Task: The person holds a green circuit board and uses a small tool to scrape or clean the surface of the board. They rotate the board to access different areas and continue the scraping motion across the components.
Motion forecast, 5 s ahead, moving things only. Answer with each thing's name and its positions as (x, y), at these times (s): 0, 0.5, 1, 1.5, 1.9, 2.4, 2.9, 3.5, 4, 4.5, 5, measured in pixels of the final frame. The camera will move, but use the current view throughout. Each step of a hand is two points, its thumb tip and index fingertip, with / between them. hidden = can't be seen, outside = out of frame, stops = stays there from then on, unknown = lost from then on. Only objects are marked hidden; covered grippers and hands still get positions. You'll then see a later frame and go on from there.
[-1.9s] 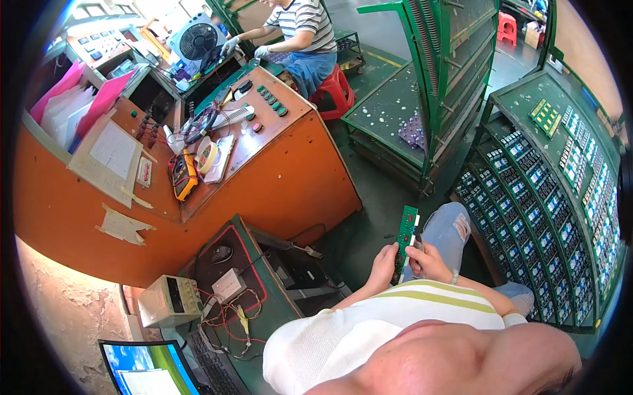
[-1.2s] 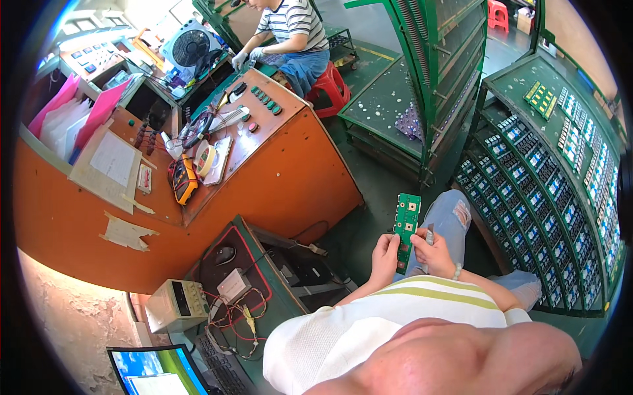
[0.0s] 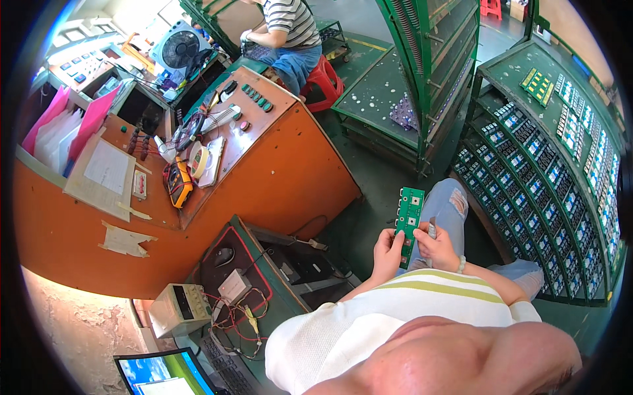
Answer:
green circuit board: (408, 225) (406, 223) (414, 222) (475, 195) (506, 196) (507, 186) (517, 190) (521, 194) (522, 199) (518, 196) (508, 192)
small blade with taped handle: (432, 231) (432, 230) (445, 224) (506, 209) (530, 214) (539, 204) (537, 201) (549, 198) (560, 192) (558, 195) (533, 209)
left hand: (400, 232)/(401, 235) (401, 233)/(402, 233) (408, 240)/(409, 232) (461, 207)/(463, 189) (495, 202)/(502, 188) (493, 186)/(506, 184) (503, 191)/(516, 188) (507, 195)/(518, 194) (509, 204)/(518, 196) (503, 200)/(517, 196) (494, 189)/(506, 187)
right hand: (417, 233)/(413, 230) (417, 231)/(413, 227) (429, 224)/(424, 221) (491, 204)/(484, 196) (518, 209)/(515, 195) (541, 204)/(531, 195) (531, 205)/(537, 197) (543, 200)/(551, 191) (553, 191)/(562, 184) (551, 193)/(559, 186) (538, 192)/(534, 182)

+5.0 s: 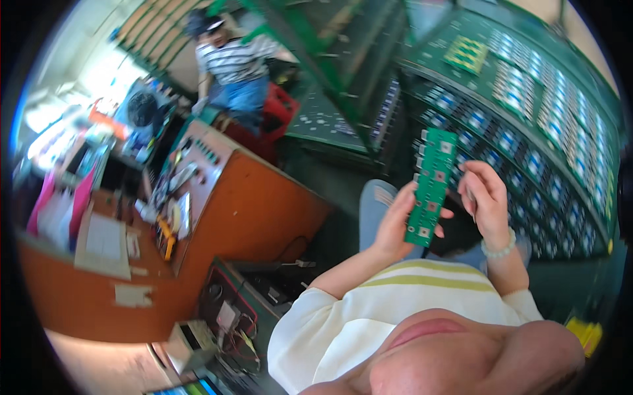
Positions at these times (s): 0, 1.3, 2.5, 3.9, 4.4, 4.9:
green circuit board: (431, 188) (413, 187) (415, 187) (443, 204) (439, 199) (436, 198)
small blade with taped handle: (469, 196) (442, 193) (441, 190) (465, 215) (455, 220) (476, 211)
left hand: (410, 190)/(431, 181) (397, 192)/(411, 179) (398, 194)/(410, 181) (427, 203)/(447, 197) (424, 201)/(440, 192) (419, 204)/(434, 191)
right hand: (470, 176)/(464, 167) (438, 183)/(431, 172) (434, 183)/(429, 183) (462, 200)/(450, 197) (458, 201)/(449, 200) (470, 201)/(463, 189)

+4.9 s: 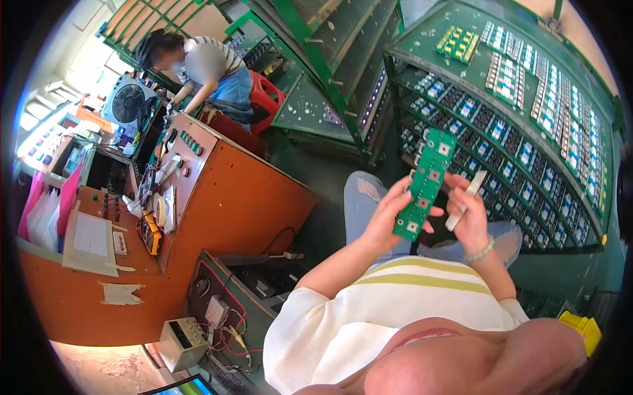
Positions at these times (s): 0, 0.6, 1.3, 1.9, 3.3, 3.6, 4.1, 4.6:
green circuit board: (425, 185) (437, 188) (437, 163) (440, 163) (436, 166) stops
small blade with taped handle: (467, 198) (497, 163) (502, 169) (506, 173) (505, 179) stops
left hand: (408, 190)/(423, 177) (415, 199)/(434, 181) (384, 172)/(400, 159) (391, 176)/(399, 152) (391, 187)/(392, 149) (390, 192)/(393, 149) stops
right hand: (460, 188)/(453, 176) (490, 161)/(470, 160) (490, 166)/(481, 161) (493, 167)/(484, 162) (491, 173)/(480, 168) stops

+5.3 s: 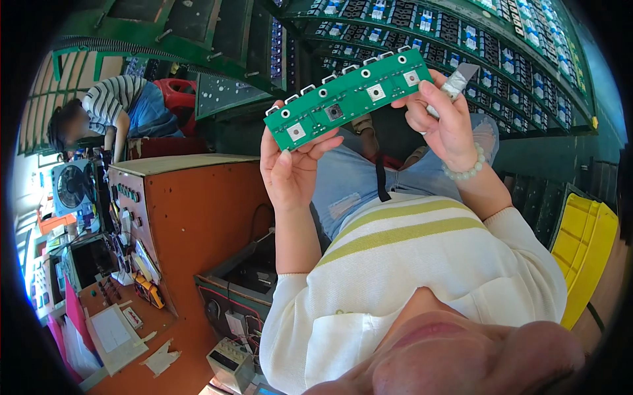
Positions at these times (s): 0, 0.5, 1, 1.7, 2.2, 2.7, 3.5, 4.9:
green circuit board: (348, 97) (336, 112) (334, 124) (329, 120) (327, 117) (330, 119) (321, 105) (258, 136)
small blade with taped handle: (452, 89) (441, 93) (433, 99) (425, 100) (429, 100) (433, 102) (420, 88) (290, 95)
left hand: (282, 153)/(280, 103) (254, 183)/(291, 113) (267, 208)/(278, 113) (249, 183)/(279, 111) (247, 179)/(276, 108) (264, 191)/(267, 110) (271, 167)/(279, 99) (250, 160)/(246, 140)
right hand: (427, 85)/(406, 76) (415, 92)/(394, 84) (409, 100)/(393, 98) (399, 103)/(388, 108) (402, 104)/(386, 102) (405, 103)/(387, 97) (393, 90)/(382, 89) (282, 107)/(282, 108)

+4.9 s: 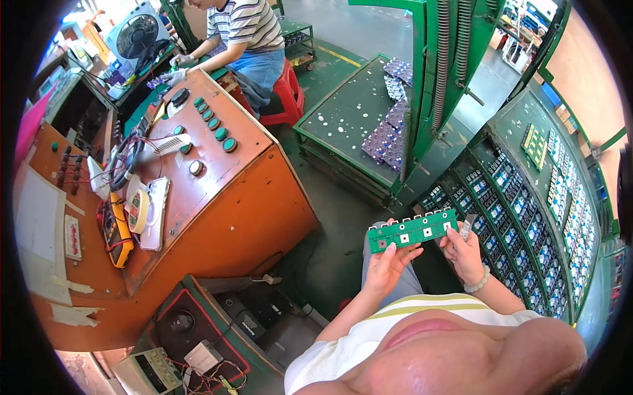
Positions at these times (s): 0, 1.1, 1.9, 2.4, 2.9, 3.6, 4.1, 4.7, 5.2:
green circuit board: (412, 230) (483, 267) (497, 263) (500, 277) (499, 283) (498, 290) stops
small blade with taped handle: (466, 228) (521, 267) (526, 283) (513, 282) (510, 289) (508, 291) (509, 290) (512, 288) (507, 291)
left hand: (393, 244)/(392, 221) (485, 288)/(477, 248) (496, 283)/(485, 246) (496, 302)/(486, 265) (496, 308)/(485, 271) (497, 315)/(484, 281) (498, 312)/(483, 274) (496, 305)/(484, 265) (497, 310)/(483, 280)
right hand: (452, 230)/(448, 229) (508, 268)/(505, 266) (530, 284)/(521, 280) (514, 293)/(508, 290) (511, 298)/(505, 295) (508, 301)/(502, 297) (509, 301)/(503, 295) (511, 299)/(507, 293) (506, 300)/(517, 287)

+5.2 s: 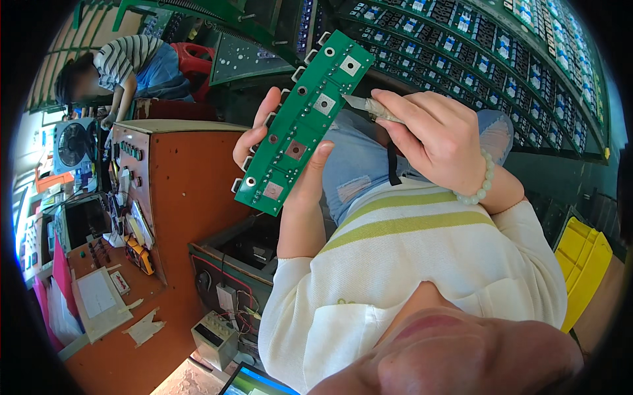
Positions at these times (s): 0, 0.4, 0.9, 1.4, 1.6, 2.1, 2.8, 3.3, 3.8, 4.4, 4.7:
green circuit board: (302, 121) (303, 121) (304, 121) (301, 125) (300, 123) (295, 118) (283, 115) (256, 162) (290, 108) (308, 104) (312, 107)
small blade with taped handle: (376, 110) (376, 108) (376, 107) (379, 96) (380, 95) (378, 98) (346, 96) (169, 145) (343, 95) (460, 30) hidden
left hand: (336, 147)/(257, 127) (340, 145)/(260, 128) (343, 143)/(264, 129) (335, 137)/(270, 133) (331, 135)/(270, 130) (323, 134)/(257, 121) (302, 127)/(253, 117) (289, 141)/(248, 139) (310, 116)/(267, 110) (327, 114)/(286, 101) (323, 121)/(282, 108)
right hand: (395, 122)/(387, 97) (390, 122)/(385, 96) (390, 121)/(384, 94) (391, 113)/(387, 83) (394, 108)/(387, 80) (387, 108)/(385, 88) (351, 103)/(338, 87) (209, 139)/(179, 128) (342, 106)/(335, 101) (443, 52)/(440, 92) unknown

